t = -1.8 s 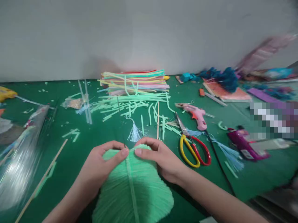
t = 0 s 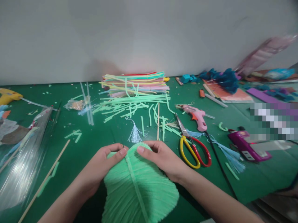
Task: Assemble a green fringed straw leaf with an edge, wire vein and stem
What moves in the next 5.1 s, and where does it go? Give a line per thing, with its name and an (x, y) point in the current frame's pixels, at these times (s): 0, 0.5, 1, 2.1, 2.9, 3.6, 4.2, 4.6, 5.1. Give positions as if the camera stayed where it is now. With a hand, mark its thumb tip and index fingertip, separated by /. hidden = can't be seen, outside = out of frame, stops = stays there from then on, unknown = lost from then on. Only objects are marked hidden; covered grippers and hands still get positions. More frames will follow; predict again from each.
green fringed leaf with wire stem: (137, 186) (138, 188) (139, 189) (137, 190) (135, 191) stops
left hand: (129, 149)/(129, 156) (130, 155)/(128, 156) (128, 153)/(129, 155) (130, 153)/(129, 156) (130, 153)/(127, 154) (124, 151)/(124, 150) (123, 152)/(120, 157) stops
right hand: (139, 146)/(135, 155) (134, 156)/(133, 151) (134, 154)/(134, 153) (134, 155)/(134, 152) stops

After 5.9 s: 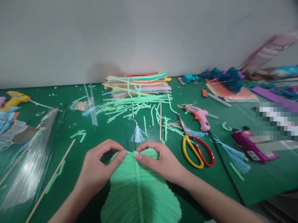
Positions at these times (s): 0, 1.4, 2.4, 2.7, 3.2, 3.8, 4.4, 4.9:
left hand: (126, 151)/(124, 153) (136, 159)/(135, 160) (132, 154)/(132, 157) (132, 154)/(133, 157) (131, 152)/(135, 153) (131, 151)/(132, 152) (133, 151)/(133, 160) (133, 152)/(134, 157)
right hand: (135, 156)/(136, 155) (141, 153)/(143, 155) (140, 152)/(143, 155) (138, 156)/(139, 156) (135, 159)/(137, 156) (143, 155)/(139, 151) (137, 152)/(144, 154) (141, 152)/(143, 149)

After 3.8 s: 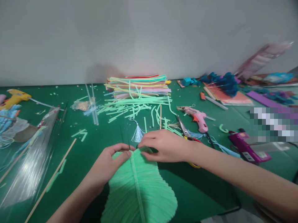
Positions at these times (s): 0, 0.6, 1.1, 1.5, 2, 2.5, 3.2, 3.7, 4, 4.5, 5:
green fringed leaf with wire stem: (138, 187) (138, 189) (139, 188) (139, 187) (141, 189) (140, 185) (140, 183) (139, 176) (139, 181) (139, 180) (136, 177)
left hand: (133, 150)/(134, 151) (135, 150)/(134, 159) (134, 151)/(135, 157) (135, 152)/(138, 156) (135, 152)/(138, 158) (131, 148)/(133, 152) (131, 152)/(129, 156) (129, 152)/(131, 146) (130, 152)/(130, 154) (126, 151)/(126, 155) (124, 149)/(123, 152)
right hand: (145, 154)/(141, 150) (139, 151)/(146, 153) (143, 151)/(144, 149) (142, 153)/(143, 152) (147, 151)/(148, 153) (145, 144)/(138, 139) (140, 151)/(139, 149) (140, 142)/(136, 141) (132, 140)/(135, 140) (128, 139)/(131, 140) (127, 141)/(131, 143)

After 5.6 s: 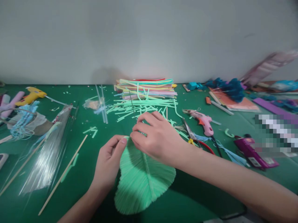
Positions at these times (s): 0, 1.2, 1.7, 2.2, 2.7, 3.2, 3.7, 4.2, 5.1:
green fringed leaf with wire stem: (148, 170) (151, 171) (151, 170) (151, 171) (152, 170) (151, 170) (152, 169) (150, 166) (141, 173)
left hand: (125, 140)/(129, 138) (130, 141)/(128, 144) (130, 140)/(128, 142) (131, 141)/(130, 141) (132, 141)/(131, 138) (130, 139)/(128, 136) (130, 139)/(129, 138) (127, 137)/(124, 138) (129, 137)/(132, 144)
right hand: (137, 132)/(139, 138) (135, 136)/(139, 138) (136, 134)/(139, 138) (137, 140)/(139, 138) (139, 134)/(141, 137) (137, 139)/(136, 140) (139, 135)/(141, 139) (147, 134)/(144, 120) (144, 133)/(140, 140)

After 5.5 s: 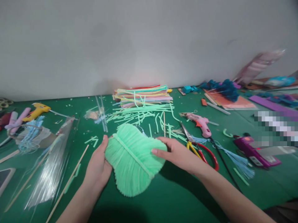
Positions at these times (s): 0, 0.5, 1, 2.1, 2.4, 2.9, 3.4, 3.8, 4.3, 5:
green fringed leaf with wire stem: (134, 158) (135, 133) (142, 144) (128, 141) (129, 142) (128, 144) (126, 146) (131, 143) (126, 143) (128, 145)
left hand: (110, 136)/(117, 135) (119, 139)/(120, 133) (115, 141)/(125, 144) (126, 144)/(123, 139) (124, 146)/(122, 139) (127, 148)/(124, 137) (122, 149)/(120, 140) (131, 153)/(126, 140) (125, 149)/(121, 138) (128, 151)/(123, 138)
right hand: (153, 151)/(151, 147) (163, 127)/(154, 128) (155, 111)/(160, 124) (145, 136)/(142, 137) (146, 136)/(143, 138) (144, 139)/(142, 141) (145, 139)/(141, 142) (151, 135)/(147, 138) (146, 140)/(150, 150) (149, 138)/(145, 142)

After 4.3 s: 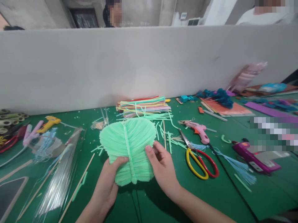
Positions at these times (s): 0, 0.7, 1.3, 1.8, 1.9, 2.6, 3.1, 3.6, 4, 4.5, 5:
green fringed leaf with wire stem: (129, 150) (131, 151) (134, 149) (134, 151) (134, 151) (129, 159) (126, 158) (128, 158) (127, 157) (129, 158) (128, 160)
left hand: (128, 155)/(124, 146) (131, 157)/(126, 146) (128, 156)/(123, 147) (133, 158)/(127, 146) (132, 155)/(126, 146) (115, 147)/(122, 142) (116, 147)/(119, 143) (116, 147)/(121, 143) (115, 147)/(119, 142) (118, 148)/(122, 144) (118, 148)/(123, 145)
right hand: (147, 146)/(150, 156) (149, 144)/(146, 149) (152, 141)/(147, 140) (151, 142)/(147, 142) (150, 143)/(147, 144) (147, 146)/(141, 149) (141, 155)/(134, 153) (141, 156)/(139, 152) (141, 154)/(138, 152) (143, 156)/(141, 153) (139, 158)/(137, 157)

